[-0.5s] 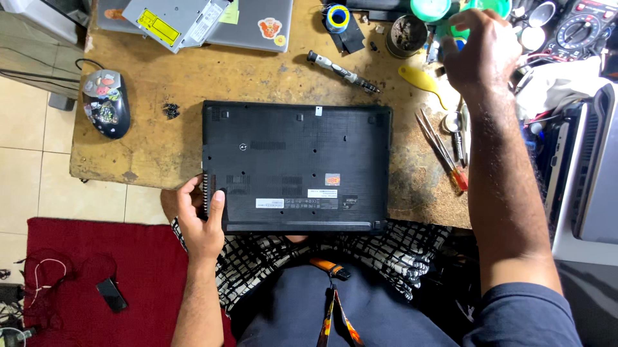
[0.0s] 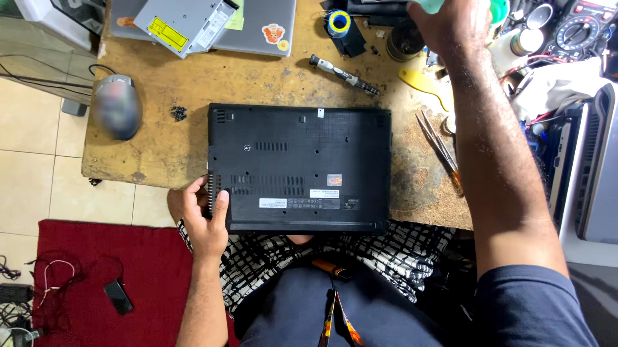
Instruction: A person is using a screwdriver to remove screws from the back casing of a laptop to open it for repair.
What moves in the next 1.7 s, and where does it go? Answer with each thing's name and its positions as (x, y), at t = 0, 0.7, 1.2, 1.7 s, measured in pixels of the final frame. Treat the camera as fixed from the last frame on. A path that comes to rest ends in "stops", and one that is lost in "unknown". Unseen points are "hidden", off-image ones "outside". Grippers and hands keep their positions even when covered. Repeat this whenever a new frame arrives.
yellow plastic pry tool: (426, 83) (426, 83) (420, 85) (459, 103)

